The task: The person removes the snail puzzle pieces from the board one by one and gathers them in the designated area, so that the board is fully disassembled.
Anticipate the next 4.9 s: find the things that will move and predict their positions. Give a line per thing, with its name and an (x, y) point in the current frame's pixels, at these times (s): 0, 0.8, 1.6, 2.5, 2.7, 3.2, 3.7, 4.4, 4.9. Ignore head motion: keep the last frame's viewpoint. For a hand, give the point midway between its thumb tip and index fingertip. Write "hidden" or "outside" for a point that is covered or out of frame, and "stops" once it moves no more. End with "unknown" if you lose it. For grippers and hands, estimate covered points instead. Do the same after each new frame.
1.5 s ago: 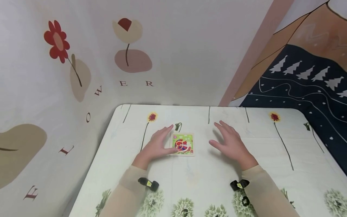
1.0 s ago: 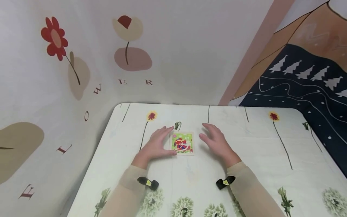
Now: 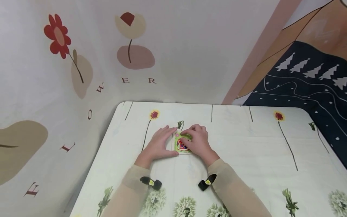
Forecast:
green corner puzzle piece with pink flower: (178, 135) (178, 134) (178, 135) (178, 134) (178, 134) (178, 134) (178, 134) (192, 133) (211, 135)
right hand: (176, 137) (174, 138) (174, 137) (174, 137) (174, 137) (173, 136) (174, 135) (189, 134) (208, 136)

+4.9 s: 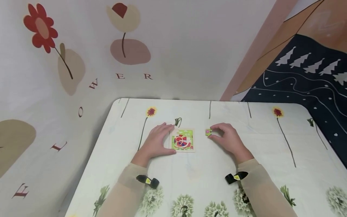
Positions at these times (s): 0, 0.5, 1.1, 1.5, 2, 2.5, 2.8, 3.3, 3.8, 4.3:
right hand: (205, 133) (212, 135) (213, 134) (211, 133) (200, 133) (179, 136) stops

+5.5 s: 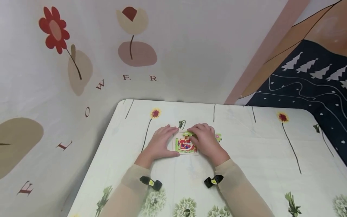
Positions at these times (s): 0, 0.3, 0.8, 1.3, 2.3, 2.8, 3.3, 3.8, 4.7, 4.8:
green edge puzzle piece: (188, 134) (198, 132) (219, 134) (229, 136) stops
right hand: (183, 134) (194, 132) (215, 133) (226, 137) (226, 137) (223, 136) (203, 135) (188, 137) stops

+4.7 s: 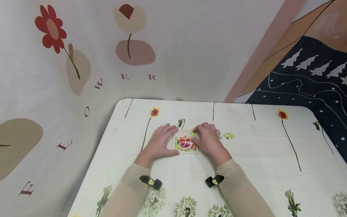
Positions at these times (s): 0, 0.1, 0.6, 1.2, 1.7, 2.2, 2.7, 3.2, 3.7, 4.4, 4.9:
green corner puzzle piece: (193, 134) (193, 135) (193, 135) (194, 135) (213, 135) (241, 136) stops
right hand: (187, 136) (187, 136) (187, 135) (189, 135) (210, 134) (237, 135) (237, 136) (221, 133) (180, 142) (175, 142) (175, 143)

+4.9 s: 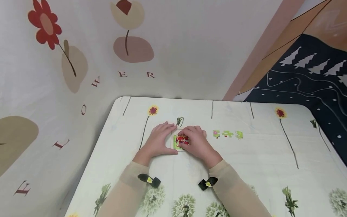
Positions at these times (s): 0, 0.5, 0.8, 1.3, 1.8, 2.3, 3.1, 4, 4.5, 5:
green and red edge puzzle piece: (179, 139) (178, 140) (177, 141) (179, 138) (203, 137) (218, 144) stops
right hand: (174, 141) (172, 141) (171, 143) (174, 138) (199, 138) (215, 144) (215, 145) (191, 143) (180, 137) (180, 137)

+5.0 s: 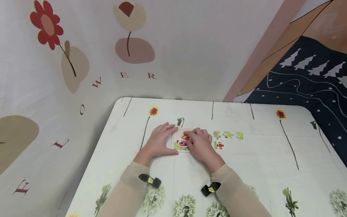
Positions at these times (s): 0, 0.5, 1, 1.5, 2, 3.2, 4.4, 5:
red and purple snail shell puzzle piece: (185, 139) (185, 138) (186, 138) (186, 138) (185, 138) (216, 140) (230, 145) (230, 146)
right hand: (180, 138) (180, 138) (180, 138) (180, 137) (180, 138) (214, 138) (230, 142) (219, 143)

